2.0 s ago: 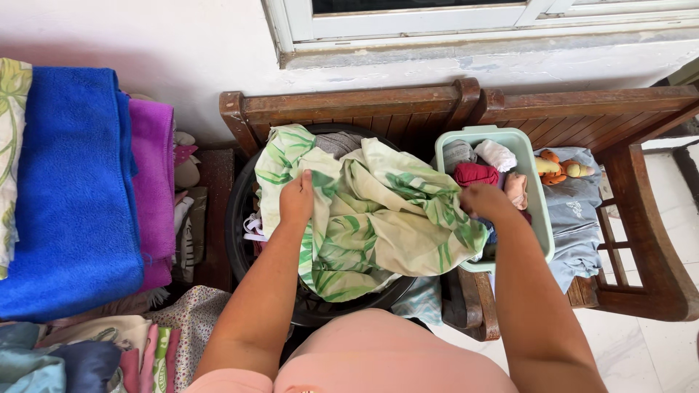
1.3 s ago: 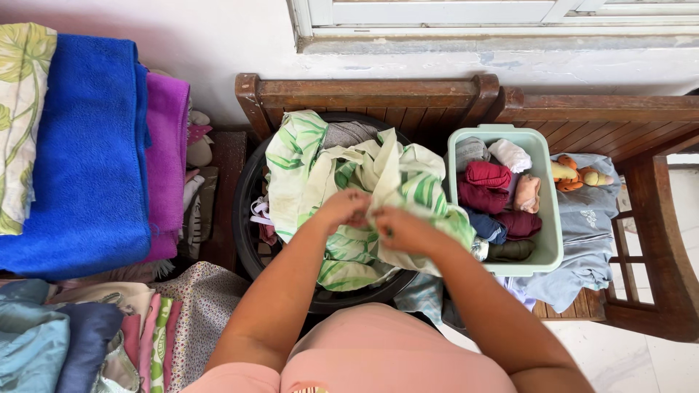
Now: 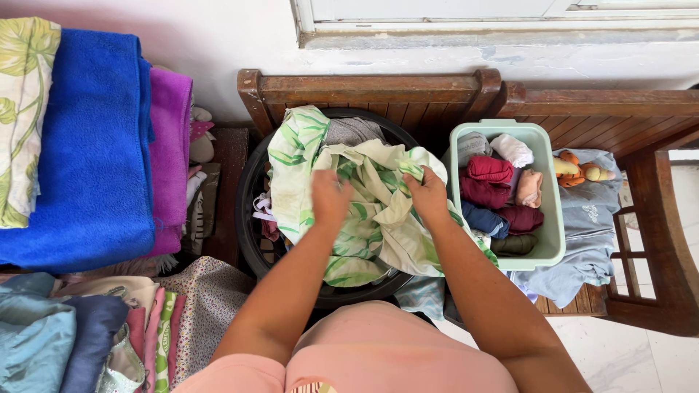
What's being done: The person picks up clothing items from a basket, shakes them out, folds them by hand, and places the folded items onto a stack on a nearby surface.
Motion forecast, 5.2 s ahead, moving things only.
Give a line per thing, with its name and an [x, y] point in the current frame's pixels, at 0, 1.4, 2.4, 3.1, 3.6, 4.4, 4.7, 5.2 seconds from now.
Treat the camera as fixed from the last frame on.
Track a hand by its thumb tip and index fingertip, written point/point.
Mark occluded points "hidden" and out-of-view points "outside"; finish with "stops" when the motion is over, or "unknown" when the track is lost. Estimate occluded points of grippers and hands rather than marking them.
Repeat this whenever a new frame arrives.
white cloth with green palm-leaf print: [366, 202] [360, 200] [318, 195] [328, 173] [347, 92] [365, 161] [369, 168] [361, 171]
left hand: [348, 182]/[339, 181] [342, 97]/[350, 92] [76, 133]/[79, 128] [63, 149]/[62, 142] outside [134, 191]/[137, 188] [290, 146]/[284, 136] [370, 143]/[382, 123]
right hand: [405, 176]/[408, 172] [380, 185]/[372, 167] [415, 183]/[410, 159] [557, 153]/[566, 153] outside [601, 176]/[589, 166] [472, 142]/[461, 116] [381, 143]/[374, 123]

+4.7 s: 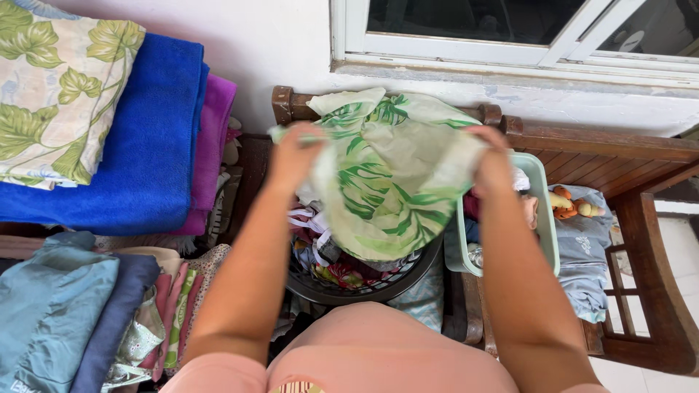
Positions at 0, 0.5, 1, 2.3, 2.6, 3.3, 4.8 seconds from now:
white cloth with green palm-leaf print: [388, 169] [382, 168] [379, 139] [496, 126] [497, 106] [340, 204] [388, 102]
left hand: [323, 142]/[320, 132] [393, 143]/[405, 127] [318, 75]/[319, 75] [426, 110]/[421, 94] [416, 130]/[429, 98] [232, 207]/[236, 205] [189, 88]/[184, 75]
right hand: [477, 156]/[469, 132] [401, 146]/[396, 130] [423, 203]/[428, 194] outside outside [393, 147]/[392, 138] [606, 127]/[600, 115]

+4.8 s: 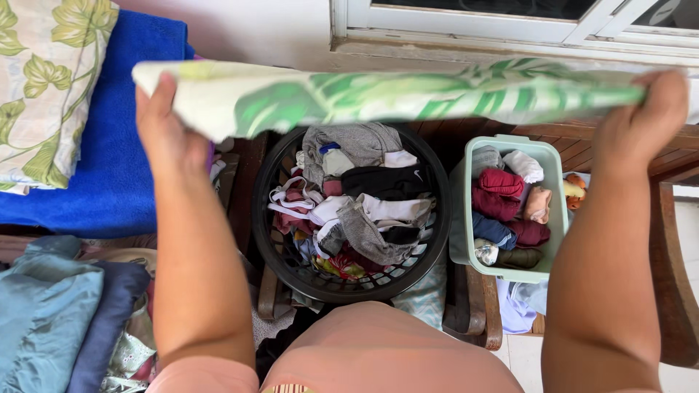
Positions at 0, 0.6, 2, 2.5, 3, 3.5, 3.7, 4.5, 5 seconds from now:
white cloth with green palm-leaf print: [388, 96] [378, 179] [394, 165] [387, 171] [341, 146] [381, 161] [374, 198] [362, 188] [339, 198]
left hand: [169, 83]/[163, 67] [215, 189]/[204, 177] [256, 192]/[248, 184] [277, 188]/[282, 161] [339, 154]/[344, 152] [320, 150]/[325, 148] [319, 187]/[305, 176] [339, 205]/[352, 204] [310, 207]/[308, 196]
right hand: [627, 121]/[621, 108] [500, 232]/[505, 221] [529, 194]/[526, 177] [472, 160]/[477, 140] [362, 191]/[363, 177] [468, 186]/[433, 180] [425, 206]/[418, 199] [380, 203]/[382, 181] [373, 217]/[387, 202]

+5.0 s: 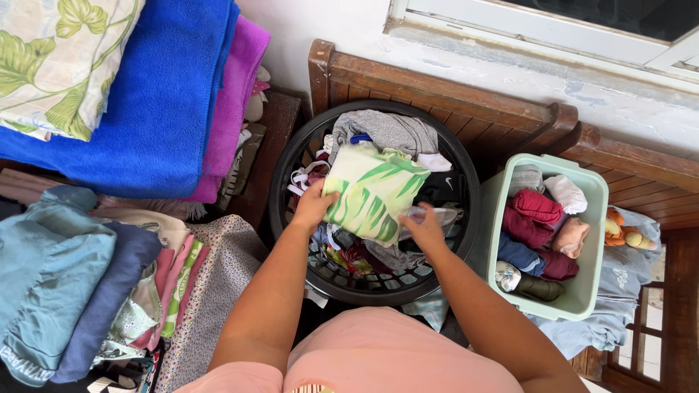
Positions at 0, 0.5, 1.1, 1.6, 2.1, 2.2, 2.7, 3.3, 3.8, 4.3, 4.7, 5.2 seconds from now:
white cloth with green palm-leaf print: [374, 193] [371, 193] [242, 166] outside outside outside [43, 75] stops
small gray garment: [400, 254] [400, 254] [400, 254] [400, 254] [400, 254] [400, 254] [400, 254] [400, 254] [400, 254] [400, 254] [400, 254] [378, 233]
left hand: [338, 196]/[338, 183] [357, 207]/[340, 183] [204, 168]/[151, 99] outside outside outside [61, 4]/outside [68, 17]/outside [82, 29]/outside [93, 14]/outside [326, 185]/[322, 184] [340, 251]/[338, 250]
right hand: [402, 218]/[418, 204] [378, 203]/[376, 193] [307, 150]/[299, 141] outside [71, 13]/outside [82, 17]/outside [75, 9]/outside outside outside [199, 30]/[192, 14] [372, 186]/[368, 181] [390, 268]/[393, 237]

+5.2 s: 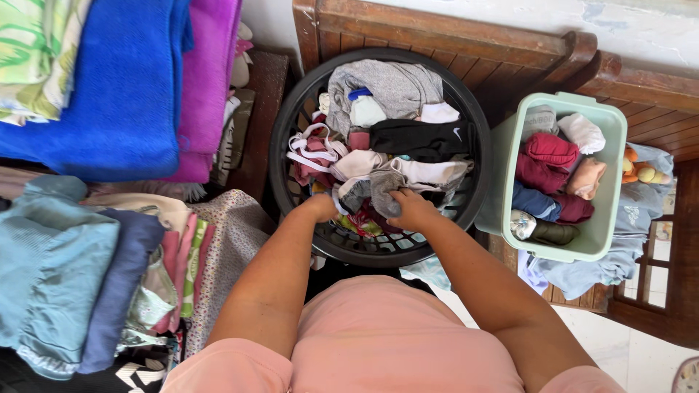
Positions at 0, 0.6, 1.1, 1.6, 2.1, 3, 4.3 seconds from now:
red floral cloth: [363, 224] [361, 221] [372, 209] [376, 109] [466, 118] [415, 139] [366, 138]
small gray garment: [377, 191] [377, 191] [390, 190] [420, 241] stops
left hand: [339, 213]/[338, 212] [343, 216]/[340, 213] [371, 182]/[372, 177] [265, 54]/[255, 37] [309, 91]/[306, 84] [321, 58]/[323, 51] [231, 106]/[233, 85]
right hand: [392, 225]/[392, 194] [397, 222]/[393, 191] [385, 213]/[388, 186] [470, 121]/[452, 121] [629, 26]/[612, 27] [549, 59]/[552, 49] [517, 85]/[511, 83]

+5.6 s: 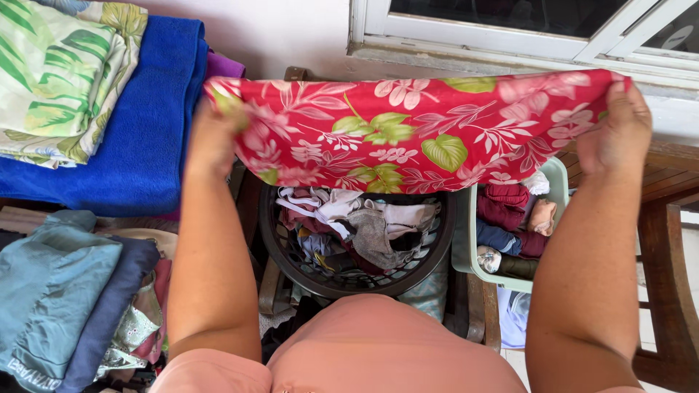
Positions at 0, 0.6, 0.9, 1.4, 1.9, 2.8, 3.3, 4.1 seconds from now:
red floral cloth: [404, 133] [404, 134] [398, 175] [393, 179] [389, 199] [345, 165] [359, 164] [388, 207]
left hand: [237, 102]/[237, 101] [146, 78]/[162, 74] [247, 113]/[242, 79] [349, 160]/[342, 131] [379, 163]/[379, 139] [310, 124]/[307, 116] [287, 109]/[274, 97] [329, 243]/[333, 239]
right hand: [619, 83]/[611, 75] outside/[689, 96] [565, 123]/[581, 91] [436, 169]/[449, 132] [408, 187]/[384, 164] [409, 167]/[406, 132] [449, 129]/[459, 96] [448, 253]/[448, 247]

